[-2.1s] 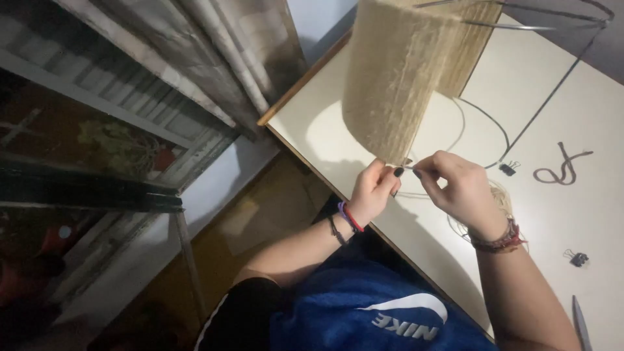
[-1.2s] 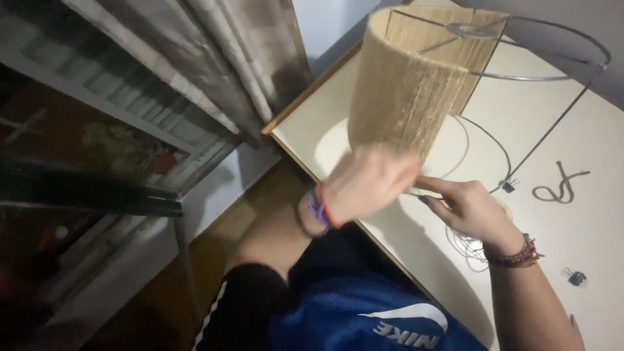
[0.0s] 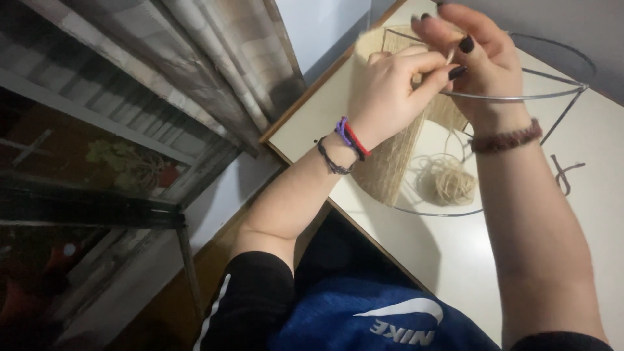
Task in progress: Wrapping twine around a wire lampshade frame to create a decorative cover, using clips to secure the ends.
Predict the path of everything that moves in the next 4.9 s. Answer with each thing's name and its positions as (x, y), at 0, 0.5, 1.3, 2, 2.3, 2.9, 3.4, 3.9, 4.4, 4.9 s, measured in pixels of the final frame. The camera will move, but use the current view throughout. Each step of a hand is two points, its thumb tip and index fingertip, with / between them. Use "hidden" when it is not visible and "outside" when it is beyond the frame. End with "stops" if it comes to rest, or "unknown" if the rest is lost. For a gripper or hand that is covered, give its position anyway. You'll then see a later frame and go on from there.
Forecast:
wire lampshade frame partly wrapped in twine: (458, 112) (463, 114) (458, 111) (457, 101) (457, 103) (463, 100) (462, 101) (468, 104) (471, 110) (475, 112)
left hand: (451, 68)/(446, 83) (450, 69)/(454, 89) (392, 206)/(397, 205) (396, 182)/(407, 178) (396, 186)/(406, 184) (398, 184)/(408, 184) (395, 186)/(406, 185) (407, 191)/(412, 199) (414, 194)/(414, 209) (413, 204)/(412, 207)
right hand: (463, 45)/(447, 10) (499, 90)/(483, 85) (504, 81)/(493, 78) (468, 253)/(464, 264) (562, 128)/(613, 111) (489, 241)/(480, 253) (554, 85)/(588, 83) (469, 206)/(496, 221) (434, 201)/(436, 178) (435, 207)/(418, 193)

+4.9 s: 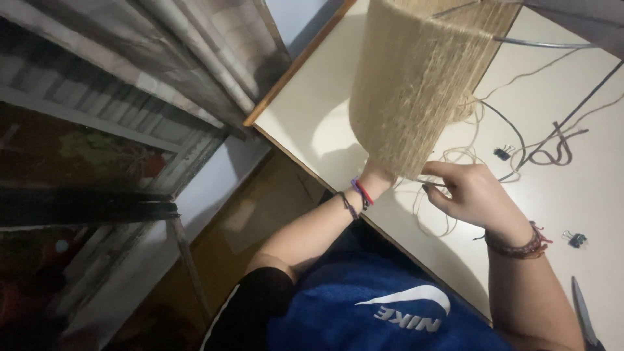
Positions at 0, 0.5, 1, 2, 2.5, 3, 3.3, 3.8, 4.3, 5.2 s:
wire lampshade frame partly wrapped in twine: (478, 83) (488, 81) (501, 94) (488, 91) (483, 87) (481, 84) (447, 79) (446, 69) (452, 76) (459, 78)
left hand: (411, 186)/(410, 188) (486, 72)/(492, 49) (475, 75)/(478, 81) (461, 125)/(474, 128) (386, 191)/(393, 193) (394, 182)/(398, 186) (389, 184)/(393, 189) (383, 169)/(391, 166) (390, 174)/(398, 172) (406, 168)/(410, 172)
right hand: (435, 189)/(417, 175) (432, 196)/(413, 177) (523, 27)/(522, 18) (537, 63)/(524, 51) (550, 46)/(525, 34) (517, 42)/(500, 28) (459, 17)/(447, 4) (462, 232)/(456, 239) (504, 54)/(521, 63) (450, 182)/(451, 164)

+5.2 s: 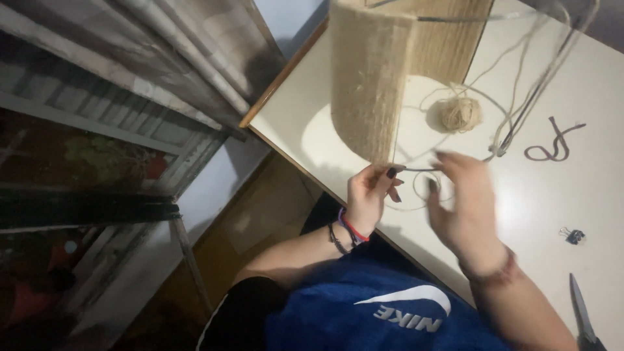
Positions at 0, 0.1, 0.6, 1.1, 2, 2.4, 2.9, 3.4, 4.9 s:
wire lampshade frame partly wrapped in twine: (444, 76) (441, 73) (443, 78) (447, 69) (452, 81) (450, 78) (453, 82) (451, 83) (453, 96)
left hand: (393, 167)/(398, 171) (392, 166)/(399, 170) (398, 167)/(402, 167) (389, 190)/(384, 195) (422, 64)/(426, 68) (429, 58)/(432, 60) (400, 96)/(396, 56) (394, 223)/(398, 222) (404, 196)/(406, 196)
right hand: (434, 180)/(434, 162) (416, 165)/(406, 146) (423, 165)/(404, 155) (433, 180)/(403, 160) (475, 24)/(477, 10) (453, 82)/(458, 64) (474, 68)/(465, 63) (496, 58)/(463, 58) (578, 199)/(568, 188)

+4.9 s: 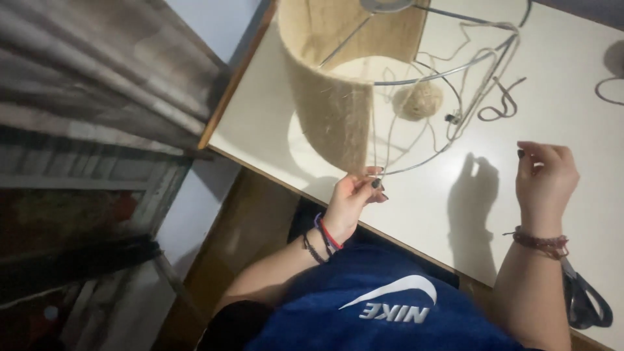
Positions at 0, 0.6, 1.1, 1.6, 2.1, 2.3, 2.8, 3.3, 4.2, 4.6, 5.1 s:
wire lampshade frame partly wrapped in twine: (400, 78) (401, 72) (395, 69) (394, 72) (395, 72) (392, 69) (390, 75) (381, 67) (384, 73) (378, 74) (378, 67)
ball of beige twine: (419, 99) (419, 99) (419, 99) (419, 99) (419, 99) (419, 99) (409, 102) (380, 107) (391, 88) (390, 227) (404, 201)
black binder clip: (451, 119) (442, 110) (425, 96) (359, 101) (311, 123) stops
left hand: (376, 184)/(378, 183) (370, 179)/(370, 173) (365, 179)/(367, 174) (366, 179)/(366, 176) (363, 177)/(363, 174) (357, 172)/(356, 169) (347, 175)/(348, 169) (336, 171)/(325, 158) (396, 108)/(380, 64) (377, 244)/(412, 202) (396, 209)/(411, 187)
right hand: (534, 153)/(523, 144) (467, 117)/(467, 119) (422, 87)/(432, 88) (365, 97)/(367, 90) (409, 93)/(421, 55) (559, 100)/(562, 104) (412, 120)/(409, 84) (379, 120)/(383, 81) (402, 108)/(378, 78) (435, 129)/(425, 129) (406, 132)/(403, 132)

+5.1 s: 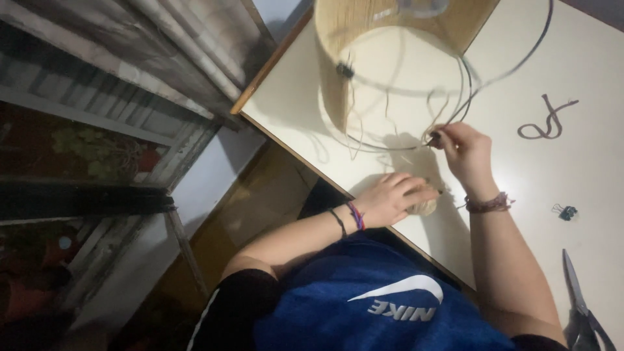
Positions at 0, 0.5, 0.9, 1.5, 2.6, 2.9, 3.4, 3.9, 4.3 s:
wire lampshade frame partly wrapped in twine: (424, 57) (426, 44) (426, 56) (429, 51) (428, 57) (426, 52) (431, 39) (430, 31) (431, 46)
ball of beige twine: (421, 200) (399, 101) (394, 97) hidden (409, 179) (457, 184) (397, 214) (400, 99) (402, 94)
left hand: (410, 208)/(432, 188) (392, 169)/(395, 130) (383, 173)/(396, 172) (425, 112)/(438, 75) (420, 204)/(415, 157) (454, 219)/(472, 161) (389, 231)/(404, 212) (412, 144)/(411, 101) (386, 191)/(398, 186)
right hand: (438, 132)/(434, 131) (438, 130)/(433, 129) (454, 137)/(447, 122) (432, 106)/(409, 84) (440, 140)/(436, 139) (432, 144)/(430, 136) (464, 116)/(453, 113) (464, 110)/(453, 109) (448, 140)/(437, 140)

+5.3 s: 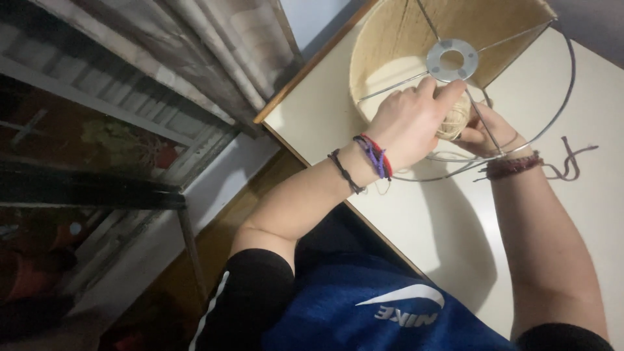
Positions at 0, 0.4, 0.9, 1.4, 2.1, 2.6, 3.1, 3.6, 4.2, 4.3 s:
ball of beige twine: (451, 115) (453, 224) (440, 236) (468, 206) (508, 193) stops
left hand: (432, 135)/(461, 79) (449, 250)/(467, 199) (428, 204)/(458, 178) (414, 189)/(444, 173) (394, 199)/(381, 182) (412, 234)/(409, 228) (366, 178)/(366, 180) (391, 207)/(397, 208) (369, 184)/(393, 157) (376, 189)/(398, 158)
right hand: (452, 133)/(441, 117) (512, 223)/(495, 195) (429, 256)/(436, 209) (456, 210)/(477, 210) (507, 202)/(529, 186) (455, 208)/(436, 213) (476, 228)/(468, 229) (414, 227)/(412, 195) (473, 205)/(469, 199) (456, 211)/(456, 196)

